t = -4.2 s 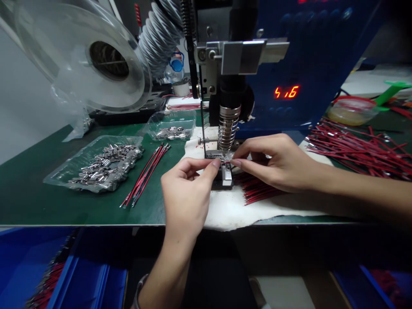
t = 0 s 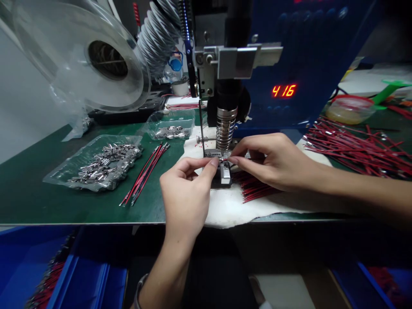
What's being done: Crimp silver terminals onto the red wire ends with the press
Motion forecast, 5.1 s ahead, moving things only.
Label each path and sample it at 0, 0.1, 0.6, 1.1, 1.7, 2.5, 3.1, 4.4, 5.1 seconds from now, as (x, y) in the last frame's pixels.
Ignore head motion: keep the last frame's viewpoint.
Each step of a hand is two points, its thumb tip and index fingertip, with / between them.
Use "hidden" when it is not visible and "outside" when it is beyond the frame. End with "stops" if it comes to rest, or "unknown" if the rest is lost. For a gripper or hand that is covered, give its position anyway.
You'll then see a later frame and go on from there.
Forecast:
right hand: (234, 161)/(232, 162) (234, 161)/(233, 163) (235, 161)/(234, 163) (235, 161)/(234, 163) (234, 161)/(232, 162) (238, 162)/(234, 165) (237, 164)/(234, 166) (238, 162)/(231, 163) (243, 167)/(235, 166)

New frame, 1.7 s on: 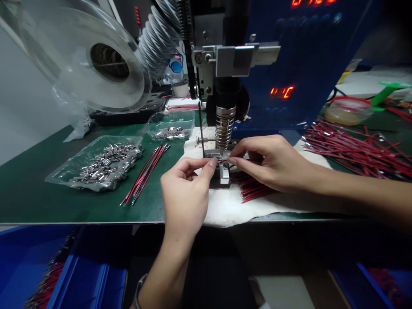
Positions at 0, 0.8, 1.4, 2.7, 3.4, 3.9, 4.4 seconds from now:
right hand: (233, 161)/(231, 163) (236, 162)/(233, 166) (236, 164)/(233, 166) (237, 162)/(230, 164) (242, 167)/(234, 167) (240, 163)/(233, 164) (238, 163)/(231, 164)

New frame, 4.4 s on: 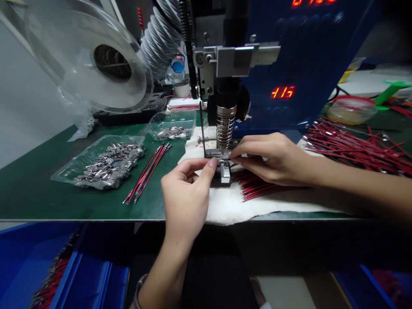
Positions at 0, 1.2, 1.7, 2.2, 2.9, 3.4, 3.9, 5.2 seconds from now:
silver terminal: (220, 160) (218, 161) (218, 161) (218, 161) (218, 161) (218, 161) (218, 161) (219, 169)
left hand: (217, 160)/(214, 166) (215, 158)/(215, 166) (215, 158)/(216, 169) (215, 157)/(215, 168) (215, 159)/(216, 167) (215, 158)/(216, 165) (215, 160)/(215, 166) (206, 158)/(215, 171)
right hand: (239, 162)/(231, 163) (237, 162)/(230, 162) (238, 161)/(229, 162) (238, 161)/(230, 163) (238, 162)/(231, 164) (238, 162)/(230, 164) (238, 162)/(232, 164) (240, 170)/(235, 169)

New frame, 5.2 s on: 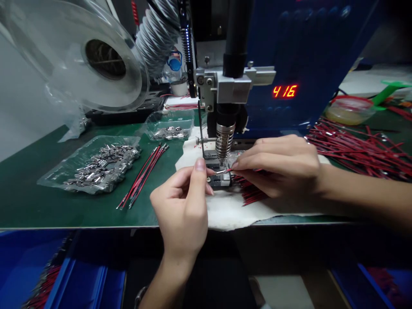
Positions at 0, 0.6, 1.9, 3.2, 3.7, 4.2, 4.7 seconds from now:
red and black wire: (230, 170) (231, 170) (231, 171) (230, 163) (230, 163) (236, 167) (263, 191)
silver terminal: (219, 173) (219, 173) (220, 174) (217, 164) (217, 165) (221, 167) hidden
left hand: (205, 161)/(215, 175) (202, 162)/(215, 178) (203, 163)/(216, 181) (210, 163)/(215, 171) (212, 163)/(215, 175) (208, 181)/(224, 198) (262, 202)/(270, 204)
right hand: (241, 174)/(236, 172) (242, 173)/(236, 175) (243, 174)/(234, 175) (239, 166)/(231, 167) (238, 168)/(230, 168) (240, 172)/(235, 170) (248, 191)/(253, 194)

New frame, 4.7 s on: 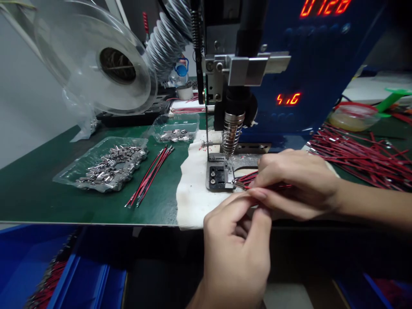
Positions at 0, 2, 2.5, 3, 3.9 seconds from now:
red and black wire: (267, 193) hidden (148, 178) hidden hidden
red and black wire: hidden hidden hidden (251, 180) (243, 170)
right hand: (253, 192)/(258, 195) (274, 149)/(273, 164) (264, 165)/(281, 171) (255, 176)/(248, 179) (250, 169)/(243, 170)

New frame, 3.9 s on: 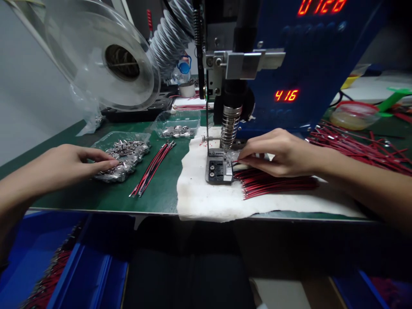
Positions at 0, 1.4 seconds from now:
red and black wire: (241, 163) (232, 159)
silver terminal: (120, 162) (151, 151)
left hand: (122, 164)/(116, 164) (151, 147)/(149, 144)

